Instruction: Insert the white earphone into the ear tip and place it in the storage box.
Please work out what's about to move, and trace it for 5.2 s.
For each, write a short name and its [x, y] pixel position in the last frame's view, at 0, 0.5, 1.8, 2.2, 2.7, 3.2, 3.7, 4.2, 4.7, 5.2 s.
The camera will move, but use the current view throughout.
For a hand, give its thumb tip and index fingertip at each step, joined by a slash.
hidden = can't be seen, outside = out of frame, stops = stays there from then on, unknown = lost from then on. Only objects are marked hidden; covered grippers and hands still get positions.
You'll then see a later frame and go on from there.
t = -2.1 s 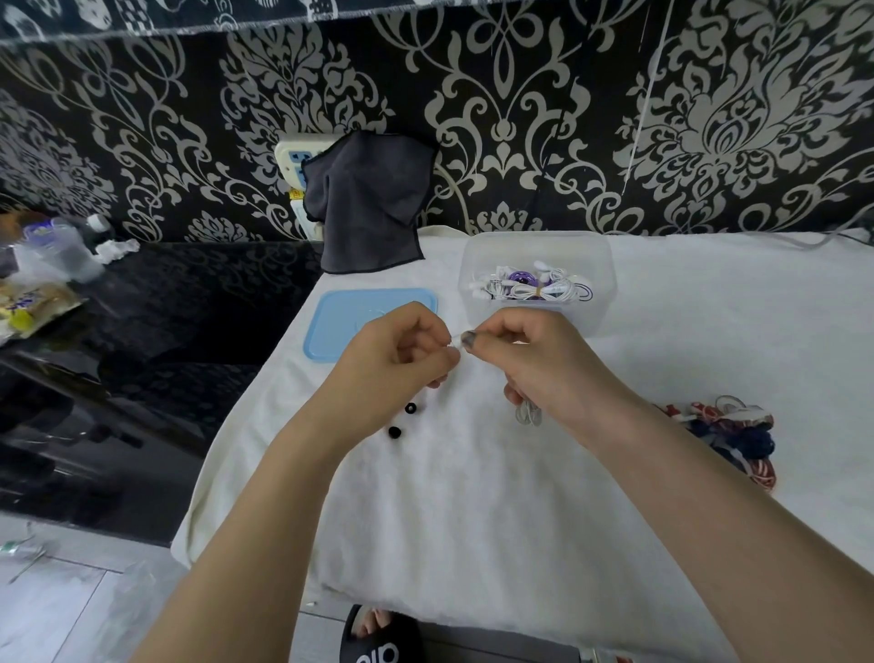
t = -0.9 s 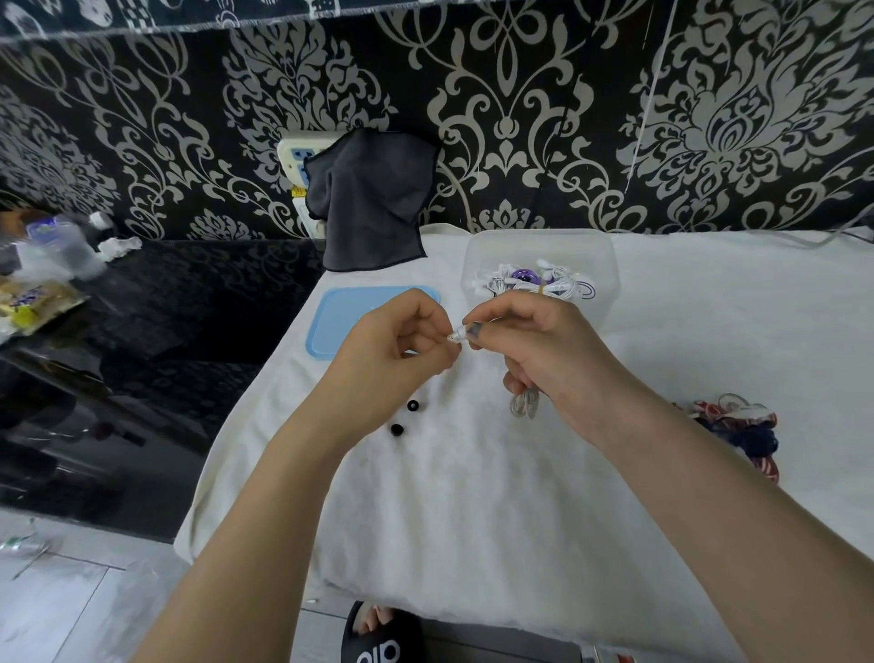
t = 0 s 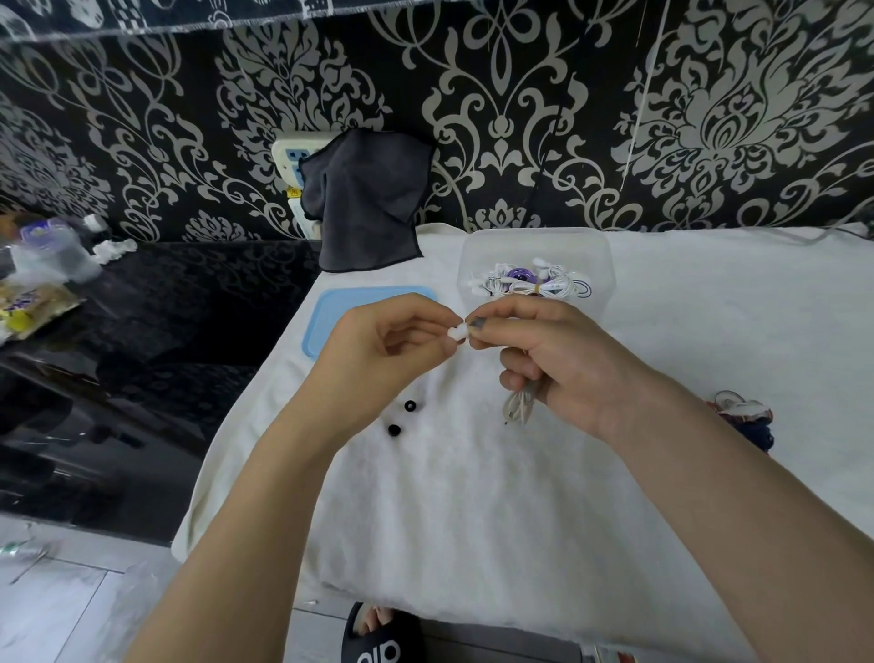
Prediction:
white earphones: [520, 398] [525, 403] [509, 398] [509, 398] [510, 399] [508, 396] [508, 393] [512, 393] [553, 311] [534, 287]
white ear tip: [456, 332] [460, 338] [470, 312] [473, 311] [476, 311] [476, 309] [472, 309] [475, 304] [520, 254] hidden
left hand: [449, 347]/[458, 331] [452, 355]/[461, 337] [463, 320]/[464, 311] [471, 320]/[472, 312] [485, 321]/[477, 310] [467, 315]/[467, 310] [464, 314]/[464, 315] [437, 286]/[467, 289] [458, 285]/[473, 284] [464, 265]/[462, 251]
right hand: [472, 331]/[463, 327] [470, 337]/[465, 333] [476, 316]/[466, 307] [476, 315]/[469, 311] [477, 310]/[471, 310] [476, 311]/[474, 307] [477, 306]/[478, 308] [481, 306]/[482, 302] [526, 253]/[522, 251] [485, 237]/[492, 233]

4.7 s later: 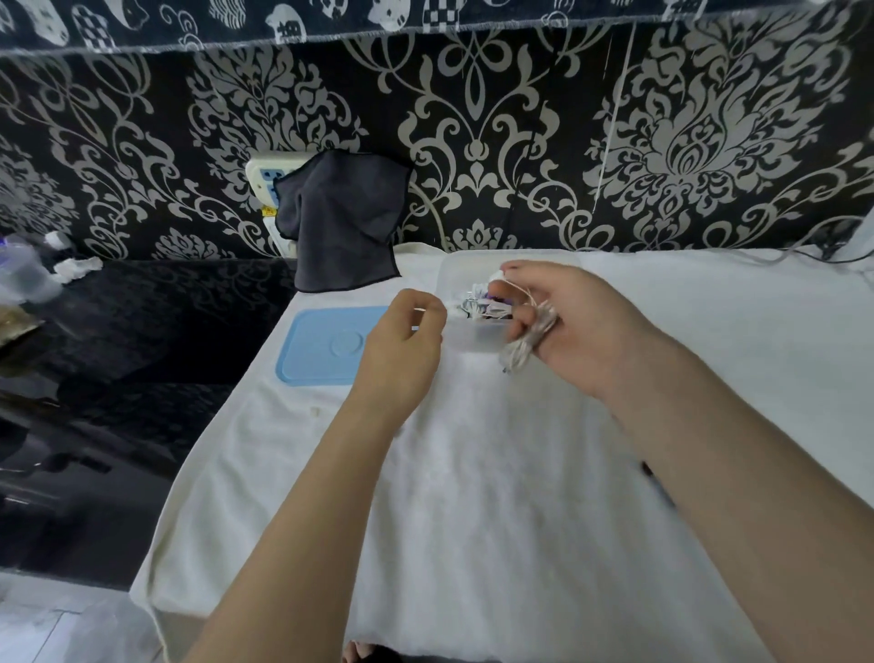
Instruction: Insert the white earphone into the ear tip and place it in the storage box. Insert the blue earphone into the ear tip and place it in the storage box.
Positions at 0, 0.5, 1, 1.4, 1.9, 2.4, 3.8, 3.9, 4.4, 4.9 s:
white earphones: [530, 332] [507, 304] stops
blue earphones: [650, 473] [650, 473] [650, 473] [650, 473] [670, 472] [626, 462] [560, 402] [539, 429] [520, 508] [512, 484]
red earphones: [711, 437] [711, 437] [711, 437] [711, 437] [713, 479] hidden hidden hidden [664, 440] [664, 440]
left hand: [435, 308]/[450, 307] [441, 287]/[439, 273] [478, 340]/[459, 325] [554, 440]/[532, 420] [548, 458]/[528, 423] [541, 466]/[524, 421] [501, 404]/[514, 441] [487, 425]/[499, 458] [466, 434]/[472, 461] [406, 410]/[425, 424]
right hand: [501, 277]/[497, 275] [462, 259]/[469, 254] [584, 306]/[574, 303] [675, 438]/[667, 408] [669, 411]/[661, 410] [647, 466]/[598, 437] [582, 404]/[569, 397] [577, 437]/[573, 443] [489, 471]/[468, 426] [448, 438]/[442, 432]

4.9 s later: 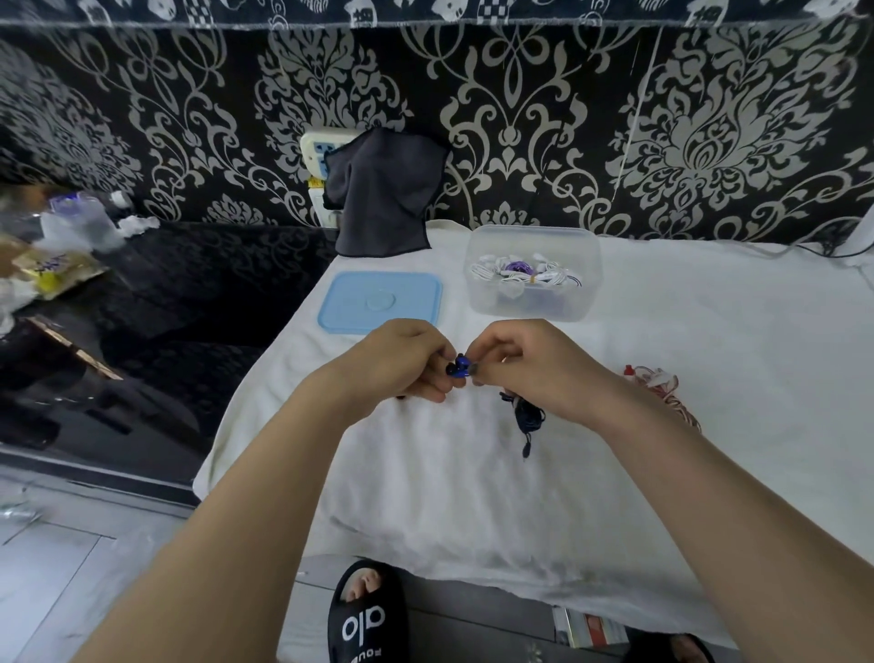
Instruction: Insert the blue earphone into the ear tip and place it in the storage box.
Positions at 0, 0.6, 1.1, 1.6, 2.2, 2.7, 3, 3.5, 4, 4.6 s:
blue earphones: [524, 410] [508, 405] [502, 399] [486, 389] [493, 378] [501, 373] [511, 367] [515, 364] [517, 360] [510, 362]
black ear tip: hidden [416, 374] [425, 367] [453, 332] [460, 322] [464, 309] stops
left hand: [437, 348]/[452, 362] [408, 380]/[412, 372] [420, 368]/[413, 367] [451, 337]/[442, 335] [462, 330]/[455, 322] [459, 316]/[467, 309] [461, 312]/[471, 301] [459, 315]/[468, 305] [458, 311]/[458, 302] [455, 318]/[452, 304]
right hand: [472, 371]/[467, 365] [475, 344]/[457, 345] [470, 342]/[467, 345] [472, 325]/[458, 323] [478, 316]/[472, 315] [480, 307]/[480, 305] [482, 303]/[478, 307] [480, 308]/[478, 310] stops

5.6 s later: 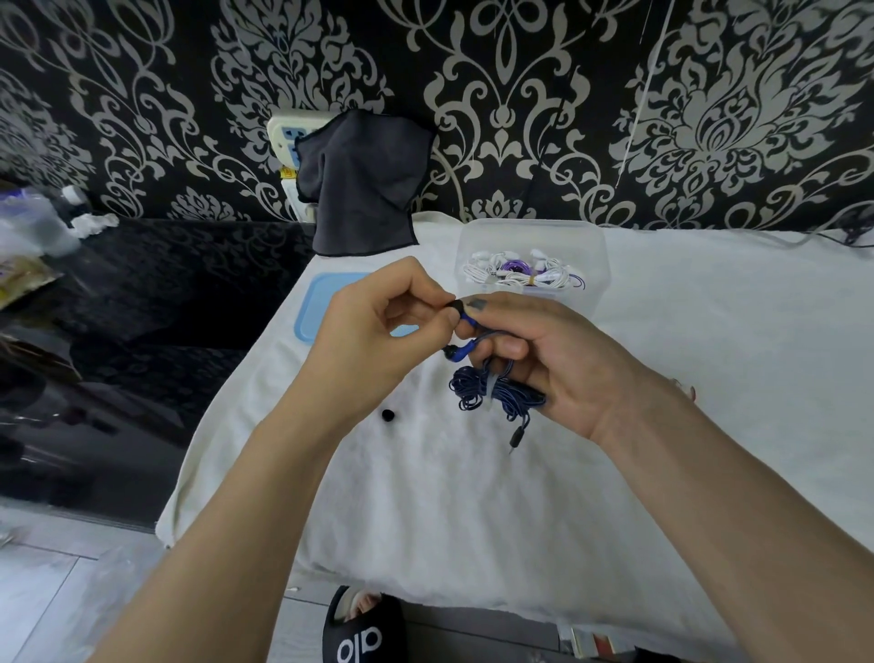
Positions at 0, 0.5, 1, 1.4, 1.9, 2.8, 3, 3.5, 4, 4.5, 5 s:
blue earphones: [493, 390] [486, 397] [486, 401] [488, 398] [493, 400] [486, 413] [481, 417] [487, 415] [498, 404] [501, 400] [509, 399]
black ear tip: [388, 414] [388, 414] [388, 414] [388, 414] [388, 414] [388, 414] [388, 414] [390, 413] [427, 350] [433, 342] [439, 341]
left hand: [446, 317]/[439, 317] [447, 323]/[432, 320] [451, 330]/[431, 328] [459, 320]/[437, 319] [454, 322]/[447, 305] [425, 351]/[418, 345] [415, 358]/[413, 352] [383, 419]/[388, 418] [429, 362]/[424, 352] [441, 353]/[423, 343] [440, 356]/[427, 339]
right hand: [465, 310]/[455, 317] [461, 315]/[449, 324] [459, 315]/[450, 329] [464, 305]/[450, 314] [470, 308]/[451, 314] [440, 341]/[428, 334] [436, 347]/[428, 341] [443, 350]/[429, 346] [448, 341]/[447, 338] [455, 332]/[451, 331] [459, 332]/[454, 330]

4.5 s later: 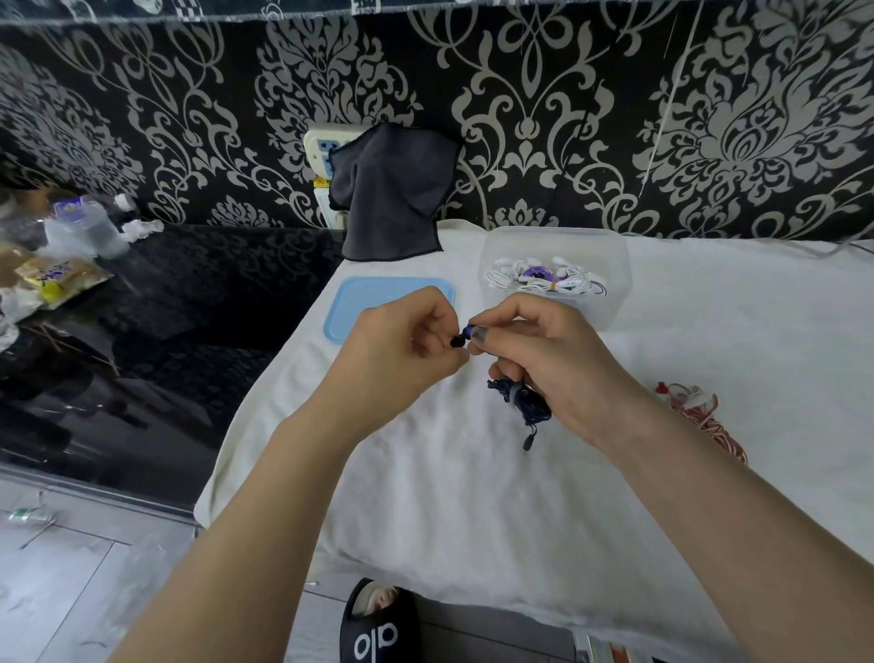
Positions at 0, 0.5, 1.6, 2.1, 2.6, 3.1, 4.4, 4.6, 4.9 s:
blue earphones: [522, 399] [529, 399] [532, 401] [531, 404] [531, 407] [521, 408] [512, 393] [507, 398] [503, 402]
black ear tip: [457, 342] [463, 341] [472, 338] [471, 339] [476, 337] [478, 327] [498, 297] [493, 299] [485, 306]
left hand: [464, 353]/[447, 343] [463, 356]/[451, 339] [456, 348]/[467, 340] [460, 352]/[462, 341] [468, 351]/[473, 334] [475, 340]/[472, 326] [483, 311]/[488, 299] [486, 313]/[484, 306] [480, 322]/[478, 312]
right hand: [478, 333]/[474, 332] [482, 333]/[477, 331] [490, 333]/[483, 333] [487, 339]/[478, 342] [489, 339]/[479, 338] [489, 332]/[475, 332] [502, 300]/[493, 302] [494, 303]/[485, 307] [490, 309]/[475, 312]

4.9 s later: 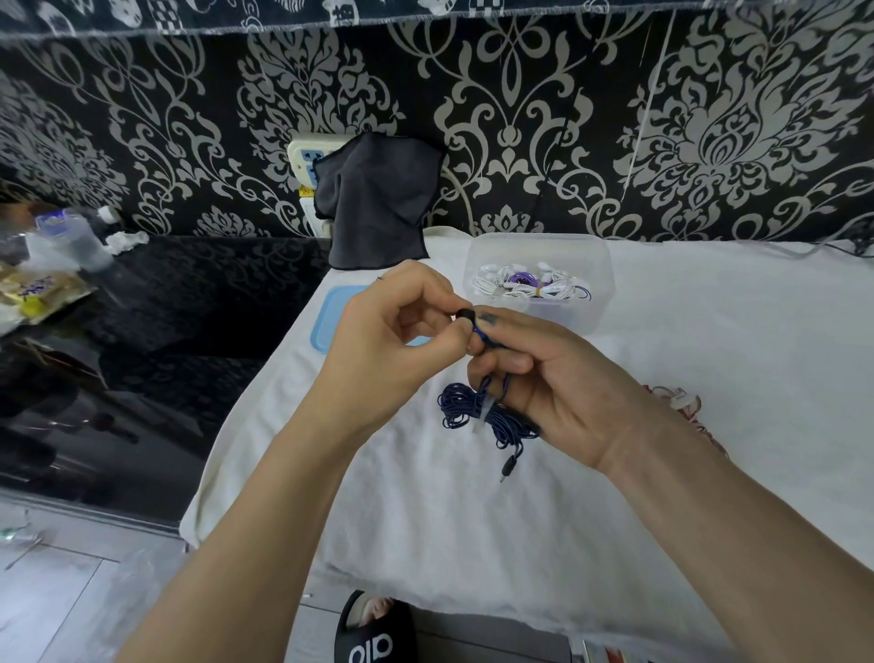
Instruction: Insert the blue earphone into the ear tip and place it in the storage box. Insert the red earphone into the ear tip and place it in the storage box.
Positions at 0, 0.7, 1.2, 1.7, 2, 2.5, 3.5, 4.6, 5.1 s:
blue earphones: [486, 410] [487, 407] [484, 411] [479, 414] [481, 417] [485, 423] [521, 398] [513, 280] [499, 284]
black ear tip: [464, 316] [469, 317] [469, 317] [467, 322] [465, 325] [459, 328] [496, 313] hidden hidden
left hand: [462, 331]/[459, 322] [457, 318]/[462, 324] [460, 325]/[452, 328] [463, 329]/[461, 325] [462, 333]/[452, 330] [467, 336]/[460, 333] [491, 319]/[497, 315] [458, 279]/[458, 259] [462, 294]/[463, 265]
right hand: [472, 318]/[456, 321] [475, 318]/[461, 318] [471, 321]/[444, 321] [475, 311]/[460, 323] [481, 317]/[467, 329] [479, 322]/[466, 337] [505, 320]/[491, 314] [528, 226]/[505, 232] [493, 263]/[496, 279]

